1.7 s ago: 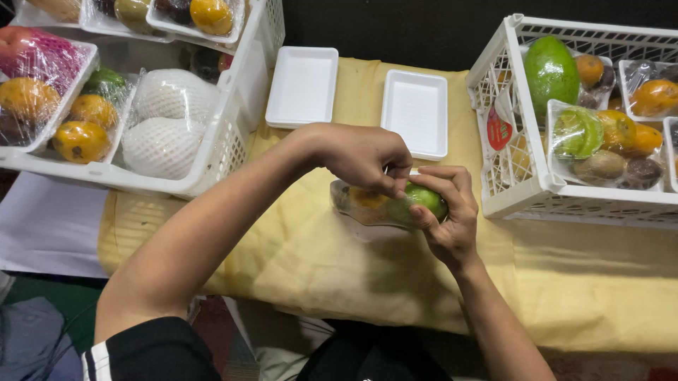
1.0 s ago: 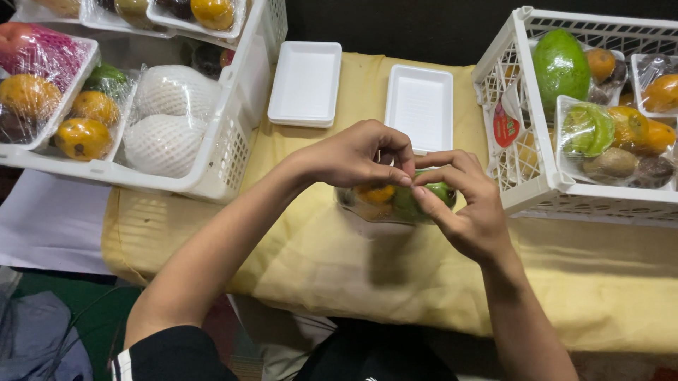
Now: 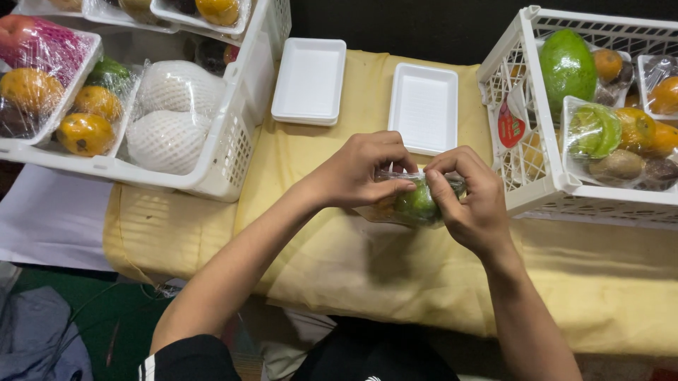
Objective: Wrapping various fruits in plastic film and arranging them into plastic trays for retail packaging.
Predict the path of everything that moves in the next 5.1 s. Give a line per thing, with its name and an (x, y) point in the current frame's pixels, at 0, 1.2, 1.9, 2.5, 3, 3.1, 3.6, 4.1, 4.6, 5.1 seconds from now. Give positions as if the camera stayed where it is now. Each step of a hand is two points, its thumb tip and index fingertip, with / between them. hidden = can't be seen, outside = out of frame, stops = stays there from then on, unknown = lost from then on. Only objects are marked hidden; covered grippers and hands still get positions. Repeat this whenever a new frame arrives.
wrapped tray with green mango and oranges: (403, 199) (404, 197) (400, 196) (399, 190) (395, 187) (395, 186) (397, 187) (393, 189) (392, 183) (415, 146)
left hand: (414, 186)/(410, 175) (415, 170)/(407, 168) (412, 172)/(407, 166) (414, 163)/(410, 159) (414, 159)/(411, 155) (411, 154)/(409, 154) (411, 159)/(410, 156) (410, 163)/(410, 155) (396, 114)/(401, 137) (360, 149)/(375, 144)
right hand: (431, 170)/(433, 177) (440, 159)/(440, 158) (426, 164)/(416, 156) (439, 138)/(430, 144) (413, 177)/(414, 152) (413, 176)/(418, 141) (458, 156)/(445, 154) (405, 182)/(422, 158) (395, 183)/(414, 128) (456, 129)/(457, 135)

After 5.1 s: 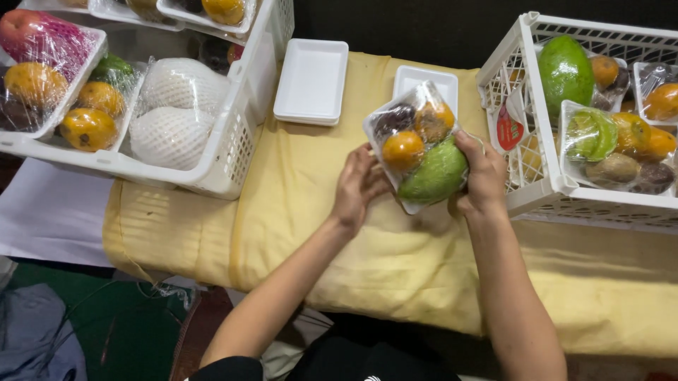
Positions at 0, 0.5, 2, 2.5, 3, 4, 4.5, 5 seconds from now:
wrapped tray with green mango and oranges: (417, 146) (435, 145) (408, 191) (405, 188) (403, 187) (406, 194) (409, 191) (413, 194)
left hand: (363, 147)/(377, 143) (427, 184)/(400, 137) (420, 137)/(408, 143) (418, 147)/(404, 151) (400, 143)/(396, 149) (391, 168)/(396, 168) (401, 224)/(400, 153) (400, 219)/(399, 159)
right hand: (458, 129)/(458, 136) (503, 154)/(501, 137) (437, 156)/(431, 156) (438, 135)/(438, 140) (436, 140)/(438, 134) (451, 166)/(426, 169) (446, 161)/(427, 172) (435, 168)/(426, 167)

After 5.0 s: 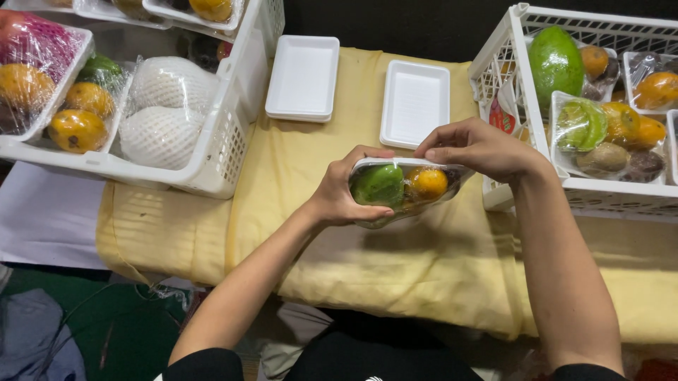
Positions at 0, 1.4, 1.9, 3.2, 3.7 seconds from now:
wrapped tray with green mango and oranges: (405, 187) (410, 187) (412, 187) (435, 202) (490, 190)
left hand: (392, 213)/(390, 153) (394, 218)/(395, 161) (393, 215)/(393, 161) (409, 211)/(400, 164) (454, 178)/(450, 159)
right hand: (426, 161)/(418, 160) (451, 143)/(450, 146) (438, 158)/(435, 154) (492, 186)/(486, 209) (557, 192)/(562, 145)

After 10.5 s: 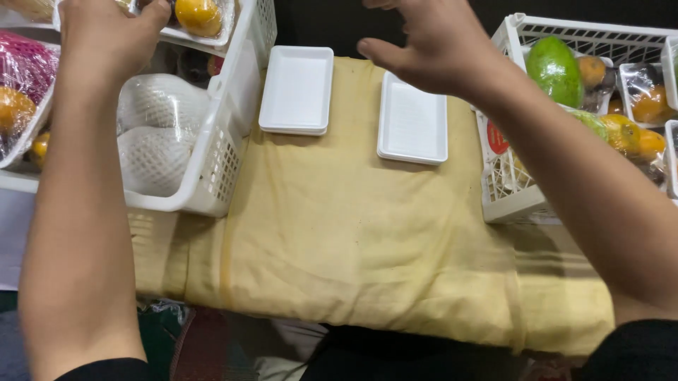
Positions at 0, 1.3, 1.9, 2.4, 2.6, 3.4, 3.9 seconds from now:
wrapped tray with starfruit and oranges: hidden outside (371, 107) (415, 182) (414, 204) (419, 211) (422, 209)
left hand: (162, 5)/(143, 11) outside (359, 188)/(347, 160) (349, 144)/(343, 134) (390, 164)/(385, 165) (412, 184)/(407, 182) (424, 181)/(422, 185)
right hand: (365, 44)/(368, 4) outside (421, 97)/(402, 75) (424, 161)/(409, 149) (412, 191)/(408, 176) (416, 207)/(437, 185) (433, 185)/(435, 184)

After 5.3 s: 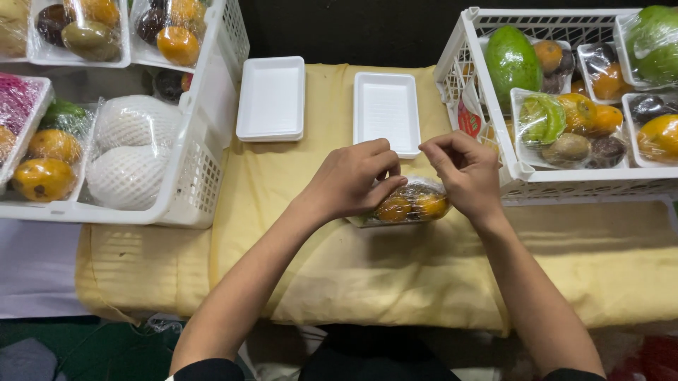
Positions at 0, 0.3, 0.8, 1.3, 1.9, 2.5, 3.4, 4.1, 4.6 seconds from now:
left hand: (401, 181)/(392, 174) (401, 166)/(392, 165) (401, 168)/(389, 165) (403, 165)/(391, 162) (404, 164)/(391, 162) (385, 180)/(376, 177) (378, 170)/(372, 174) stops
right hand: (427, 144)/(425, 147) (433, 176)/(428, 173) (434, 168)/(431, 167) (440, 178)/(443, 178) (436, 183)/(437, 182) (440, 175)/(438, 177) (435, 176)/(439, 175) (435, 184)/(437, 168) (458, 180)/(449, 184)

